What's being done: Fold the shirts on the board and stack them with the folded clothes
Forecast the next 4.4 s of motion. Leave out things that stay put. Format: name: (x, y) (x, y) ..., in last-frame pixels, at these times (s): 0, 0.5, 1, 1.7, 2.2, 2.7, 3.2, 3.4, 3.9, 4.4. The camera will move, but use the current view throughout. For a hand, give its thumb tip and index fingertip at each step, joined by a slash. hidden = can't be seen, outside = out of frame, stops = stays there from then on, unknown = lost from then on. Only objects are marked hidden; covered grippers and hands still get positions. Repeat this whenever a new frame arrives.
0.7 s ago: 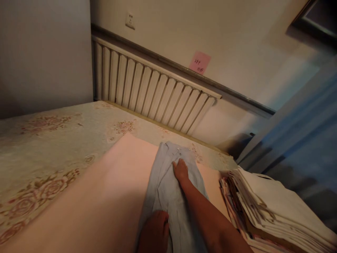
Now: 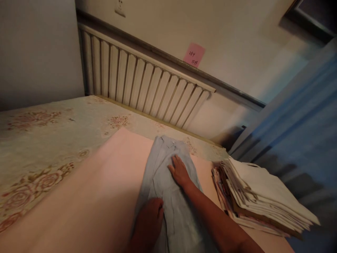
light blue shirt: (171, 192) (170, 208) stops
left hand: (160, 209)/(163, 210) (162, 212)/(165, 211) (161, 236)/(166, 220) (159, 245)/(165, 226) stops
right hand: (170, 166)/(173, 157) (169, 219)/(168, 199) (170, 219)/(169, 201) (172, 240)/(171, 215) outside/(174, 230) stops

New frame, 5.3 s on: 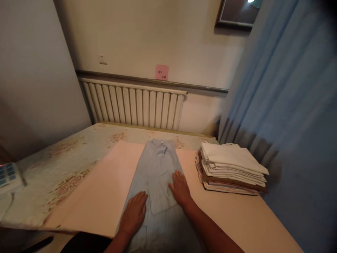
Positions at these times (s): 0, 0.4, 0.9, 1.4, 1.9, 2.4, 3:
right hand: (170, 184)/(172, 175) (174, 185)/(176, 177) (176, 190)/(178, 181) (180, 201)/(181, 190) (182, 205)/(182, 194) stops

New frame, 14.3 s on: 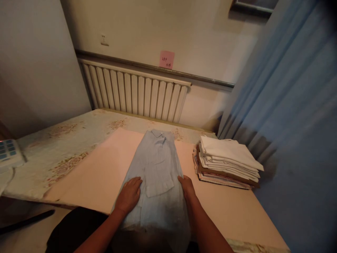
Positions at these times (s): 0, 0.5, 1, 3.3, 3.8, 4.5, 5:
right hand: (178, 177)/(176, 179) (178, 177)/(177, 178) (178, 177)/(177, 179) (184, 205)/(184, 206) (182, 232)/(178, 229) (183, 226)/(180, 233) (178, 232)/(180, 221)

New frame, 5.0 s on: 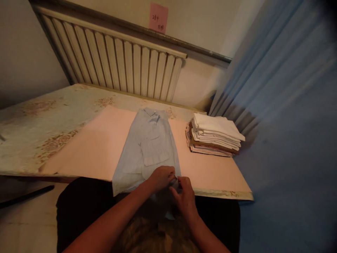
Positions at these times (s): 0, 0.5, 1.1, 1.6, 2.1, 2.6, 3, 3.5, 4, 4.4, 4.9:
light blue shirt: (150, 152) (148, 152) (149, 152) (150, 152) (150, 150) (149, 150) (150, 150) (150, 148) (149, 148) (150, 145) (149, 144)
left hand: (173, 175)/(173, 178) (173, 176)/(172, 178) (167, 186)/(167, 188) (139, 166)/(141, 164) (145, 163)/(144, 162) (138, 165)/(139, 158) (142, 152)/(143, 156) (145, 140)/(144, 139) (142, 137)/(141, 136) (141, 128)/(144, 130) (145, 125)/(145, 124)
right hand: (173, 188)/(175, 180) (181, 186)/(178, 186) (176, 190)/(175, 191) (187, 162)/(185, 163) stops

